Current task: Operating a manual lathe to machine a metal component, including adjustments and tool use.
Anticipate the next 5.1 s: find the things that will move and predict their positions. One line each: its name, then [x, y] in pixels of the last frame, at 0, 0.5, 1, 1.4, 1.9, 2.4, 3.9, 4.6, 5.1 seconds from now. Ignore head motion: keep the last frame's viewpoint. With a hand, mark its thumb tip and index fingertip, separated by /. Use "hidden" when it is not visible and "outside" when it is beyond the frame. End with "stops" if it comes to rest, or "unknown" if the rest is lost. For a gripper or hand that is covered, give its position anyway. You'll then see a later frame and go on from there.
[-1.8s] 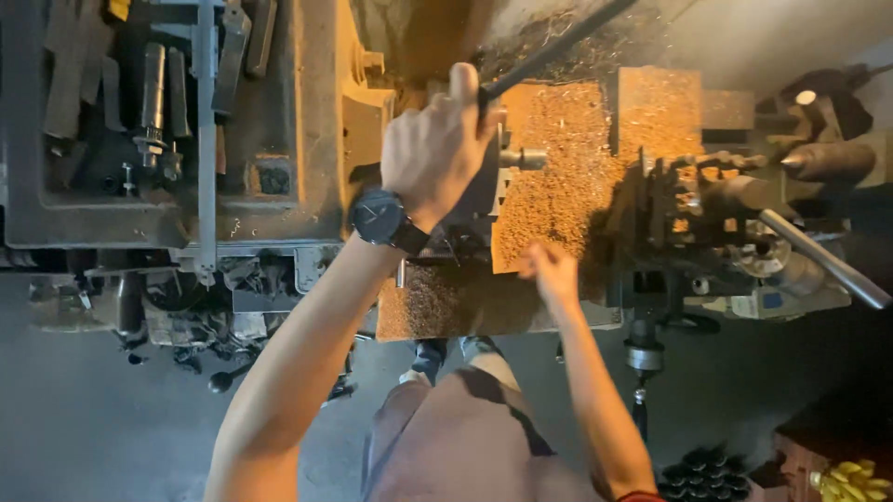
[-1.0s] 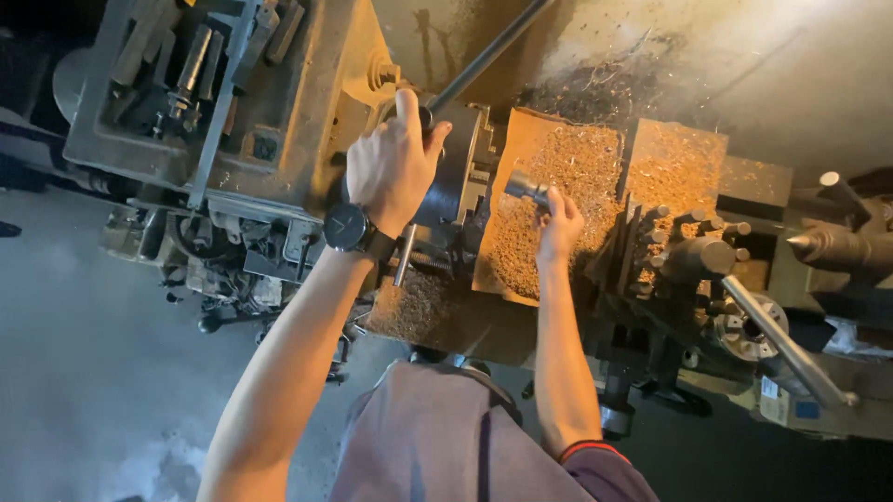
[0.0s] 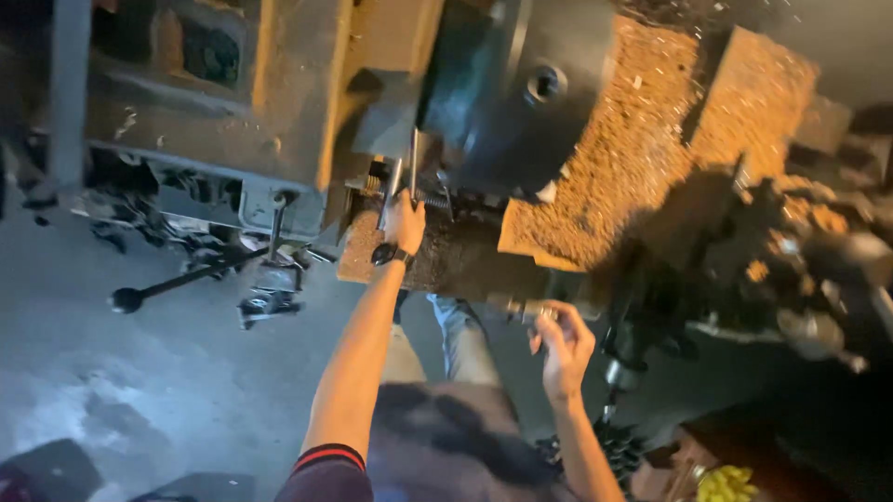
long T-handle chuck key: [413, 174] [434, 170] [456, 165] [475, 161] stops
short stepped metal cylinder: [527, 310] [441, 253] [394, 223] hidden hidden hidden hidden hidden hidden
T-handle tool post wrench: hidden hidden hidden hidden [526, 313] outside outside outside outside
left hand: [422, 202]/[412, 197] [426, 234]/[424, 220] [414, 246]/[413, 246] [416, 243]/[413, 228] [492, 269]/[499, 249] [730, 279]/[750, 252] [703, 275]/[697, 249] [739, 267]/[735, 247] outside
right hand: [541, 321]/[540, 309] [454, 139]/[461, 132] [466, 130]/[460, 130] [471, 165]/[467, 167] [538, 308]/[545, 298] outside outside outside [883, 225]/outside

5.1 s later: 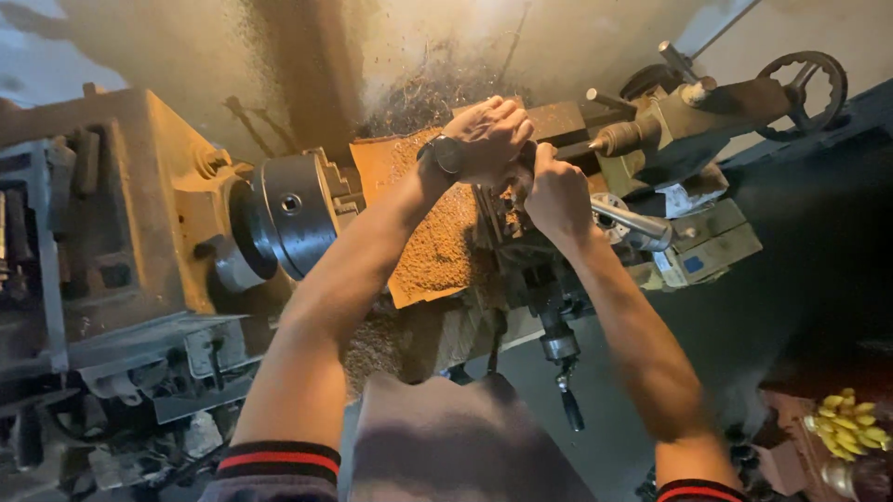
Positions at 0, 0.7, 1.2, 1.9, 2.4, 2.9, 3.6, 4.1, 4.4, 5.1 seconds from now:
T-handle tool post wrench: [533, 156] [505, 139] stops
flat dark cutting tool: hidden [486, 203] [483, 201] [422, 239] [409, 266] [441, 256] [422, 245] [428, 272] [391, 276] [240, 307]
left hand: [524, 170]/[517, 131] [467, 218]/[469, 206] [480, 206]/[489, 203] [418, 241]/[421, 239] [410, 270]/[410, 268] [440, 258]/[440, 253] [281, 278]/[272, 266] [96, 256]/[83, 259] [49, 236]/[18, 232] [15, 276]/outside
right hand: [532, 173]/[546, 158] [525, 182]/[542, 186] [561, 179]/[566, 182] [469, 263]/[493, 232] [452, 210]/[491, 180] [456, 269]/[454, 264] [439, 254]/[440, 259] [448, 287]/[447, 287] [408, 301]/[410, 299] [263, 329]/[275, 323]

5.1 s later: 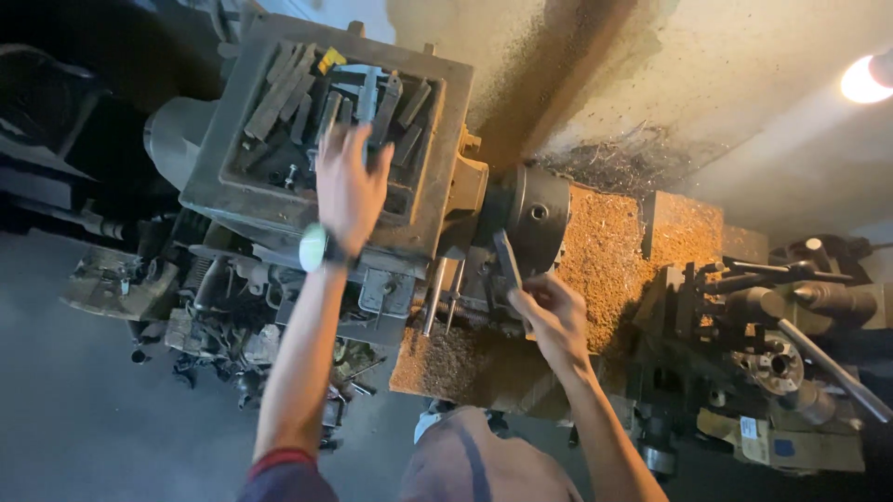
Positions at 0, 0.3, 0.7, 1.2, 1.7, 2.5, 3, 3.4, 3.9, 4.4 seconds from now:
T-handle tool post wrench: [788, 272] [788, 272] [788, 272] [788, 272] [785, 281] [429, 292] hidden hidden hidden hidden
flat dark cutting tool: [508, 265] [410, 168] hidden hidden hidden hidden hidden hidden hidden hidden
tool post with steel locking lever: [746, 307] [746, 307] [746, 307] [746, 307] [728, 312] [723, 311] [708, 305] [660, 271] stops
cross-slide crank handle: [630, 486] [630, 486] [630, 486] [630, 486] [630, 486] [630, 486] [630, 486] [588, 451] [545, 443] [566, 447]
left hand: [387, 151]/[369, 133] [403, 318]/[400, 305] [389, 352]/[391, 343] [540, 355]/[542, 343] [758, 287]/[743, 279] [445, 294]/[437, 295] [460, 320]/[457, 321] [524, 422]/[523, 419] [541, 439]/[531, 430] [560, 443]/[554, 443]
right hand: [512, 292]/[515, 292] [413, 189]/[426, 198] [387, 153]/[414, 172] [642, 404]/[654, 385] [835, 371]/[821, 379] [827, 395]/[804, 390] [830, 376]/[826, 370] [564, 464]/[608, 450] [515, 452]/[515, 462] [536, 463]/[533, 464]

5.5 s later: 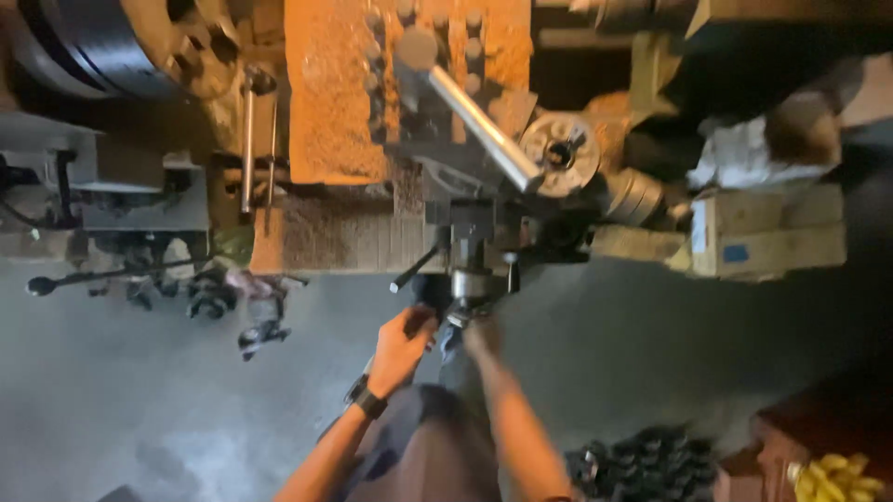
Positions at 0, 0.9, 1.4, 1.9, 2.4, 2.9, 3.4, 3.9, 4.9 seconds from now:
tool post with steel locking lever: [420, 67] [417, 283] [412, 306] [412, 306] [412, 306] hidden hidden hidden hidden
cross-slide crank handle: [465, 318] [446, 408] outside outside outside hidden hidden hidden hidden
round metal clutch assembly: [558, 153] [558, 153] [558, 153] [498, 245] [394, 333] [205, 496] outside outside outside
left hand: [431, 323]/[434, 318] outside [488, 193]/[514, 107] [481, 294]/[470, 252] [347, 367]/[336, 319] outside/[191, 470] outside outside outside
right hand: [443, 347]/[444, 345] [533, 316]/[538, 304] [575, 361]/[565, 322] [482, 266]/[517, 206] [396, 372]/[409, 303] outside/[150, 473] [27, 458]/[25, 442] outside outside

